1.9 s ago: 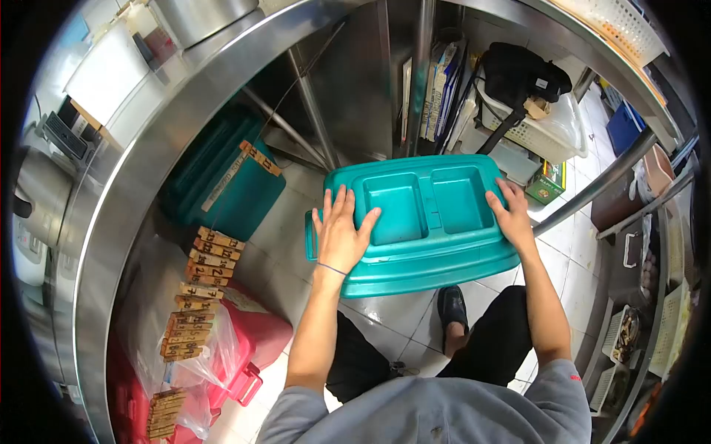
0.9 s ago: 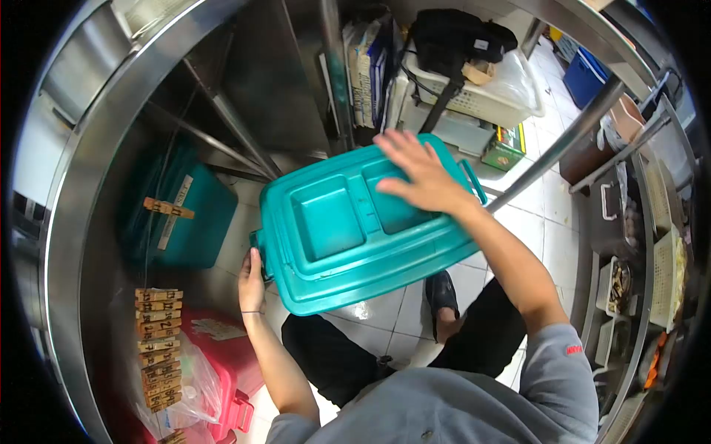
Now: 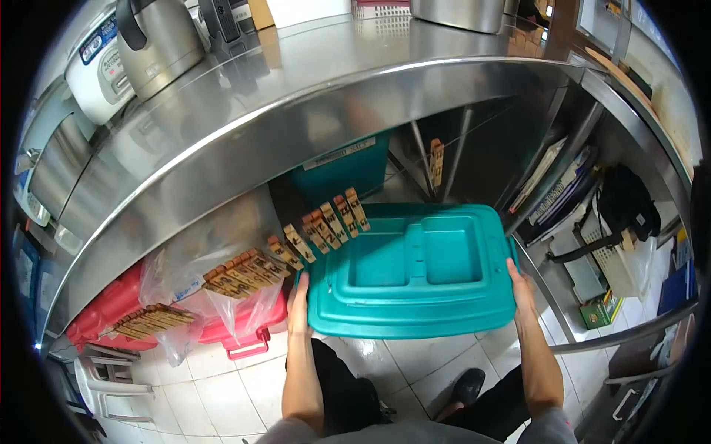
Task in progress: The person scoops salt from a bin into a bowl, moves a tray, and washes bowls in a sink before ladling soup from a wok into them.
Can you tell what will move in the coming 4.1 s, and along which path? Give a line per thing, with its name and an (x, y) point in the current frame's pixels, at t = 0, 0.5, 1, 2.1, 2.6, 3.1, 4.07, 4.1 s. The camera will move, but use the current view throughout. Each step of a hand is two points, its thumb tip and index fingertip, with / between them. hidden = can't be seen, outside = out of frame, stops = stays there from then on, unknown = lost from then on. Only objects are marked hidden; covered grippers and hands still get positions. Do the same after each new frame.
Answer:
teal lidded storage bin: (409, 270) (395, 231) (384, 233) (365, 223) stops
metal tray loaded with cardboard and a white basket: hidden hidden hidden (690, 191) (665, 311) (504, 327) (371, 161) (374, 160)
left hand: (306, 278)/(314, 272) (334, 291)/(331, 283) (351, 278)/(324, 273) (637, 220)/(627, 205) (670, 340)/(676, 323) (422, 356)/(444, 328) (346, 326)/(348, 316) (346, 329)/(348, 320)
right hand: (509, 260)/(502, 264) (444, 233)/(446, 230) (413, 244)/(441, 230) unknown

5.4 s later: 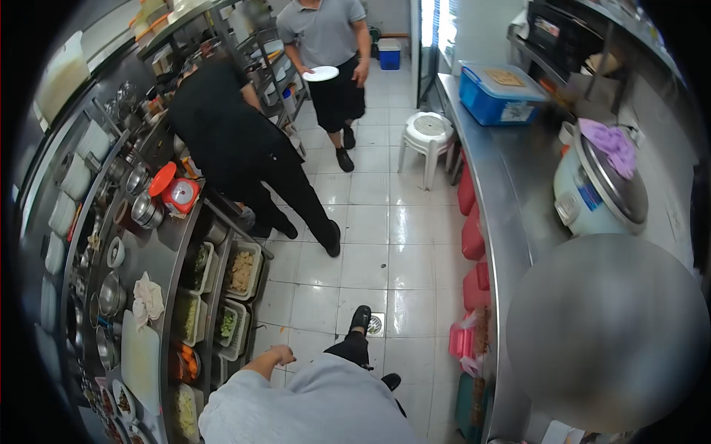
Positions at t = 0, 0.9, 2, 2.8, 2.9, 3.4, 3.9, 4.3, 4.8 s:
small steel pot of salt: hidden (435, 202) (300, 118) (312, 73) (317, 67) (347, 51) (330, 33) (315, 27) (296, 26)
left hand: (296, 358)/(290, 358) (296, 133)/(292, 128) (295, 111)/(295, 110) (279, 90)/(278, 94) (287, 82)/(286, 85) (300, 30)/(300, 29) (276, 20)/(272, 21) (269, 22)/(265, 24) (269, 22)/(266, 24)
right hand: outside/(524, 441) (436, 217)/(439, 194) (315, 139)/(312, 125) (314, 81)/(315, 76) (319, 76)/(320, 70) (350, 60)/(357, 56) (334, 41)/(334, 38) (320, 33)/(317, 32) (302, 32)/(295, 33)

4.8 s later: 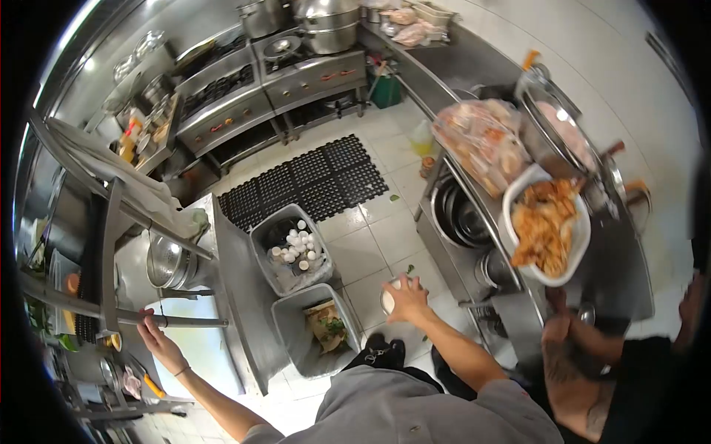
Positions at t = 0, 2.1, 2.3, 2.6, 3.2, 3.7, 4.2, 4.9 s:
small steel pot of salt: (392, 299) hidden (153, 128) stops

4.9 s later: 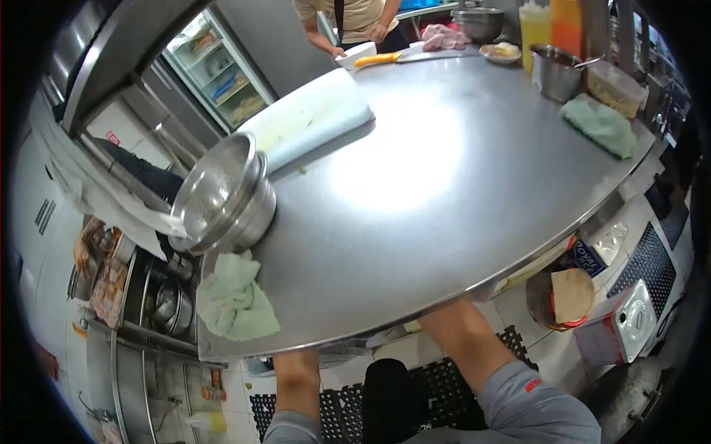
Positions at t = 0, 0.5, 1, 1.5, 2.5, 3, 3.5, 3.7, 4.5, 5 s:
left hand: (301, 293)/(302, 294) (308, 315)/(310, 319) (336, 325)/(337, 333) (351, 335)/(334, 342) unknown
right hand: (382, 238)/(386, 230) (390, 310)/(389, 299) (544, 431)/(552, 417) unknown

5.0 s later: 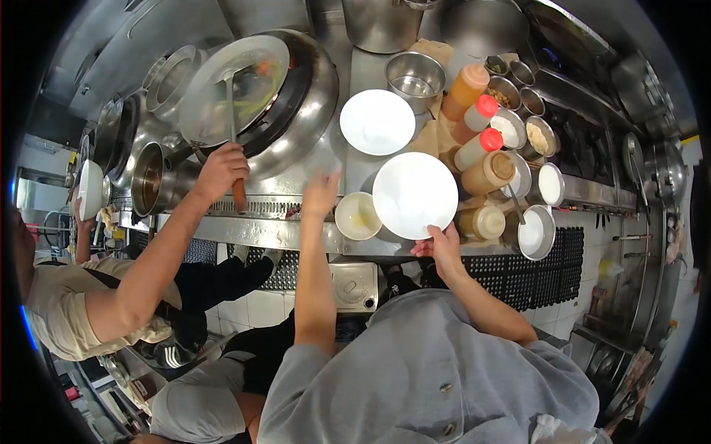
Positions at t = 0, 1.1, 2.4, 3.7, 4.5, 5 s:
large white bowl: (414, 195) (628, 321) (653, 279) (660, 281) (662, 281) (670, 284)
large white bowl: (378, 122) (638, 268) (669, 264) (666, 287) (669, 283) (672, 284)
left hand: (339, 170)/(325, 164) (643, 261)/(633, 251) (670, 258)/(667, 255) (666, 282)/(665, 277) (672, 282)/(671, 284) (675, 279)/(674, 280)
right hand: (430, 226)/(430, 221) (618, 339)/(616, 335) (651, 289)/(649, 289) (671, 290)/(670, 289) (653, 286)/(649, 289) (664, 287)/(663, 286)

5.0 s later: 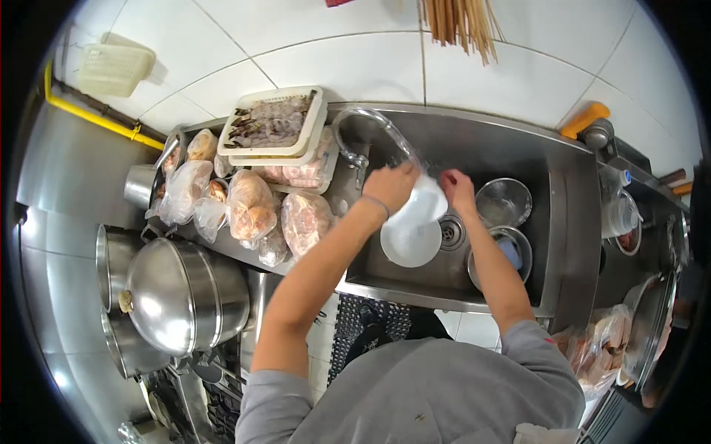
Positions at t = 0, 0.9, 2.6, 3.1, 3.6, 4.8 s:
large white bowl: (410, 241) (417, 235) (422, 201) outside outside outside
large white bowl: (420, 202) (394, 242) (242, 436) outside outside outside
left hand: (407, 183)/(412, 175) (371, 245)/(387, 225) (239, 433)/(228, 430) outside outside outside
right hand: (444, 177)/(443, 174) (422, 220)/(422, 213) (439, 209)/(442, 189) (267, 434)/(262, 423) outside outside

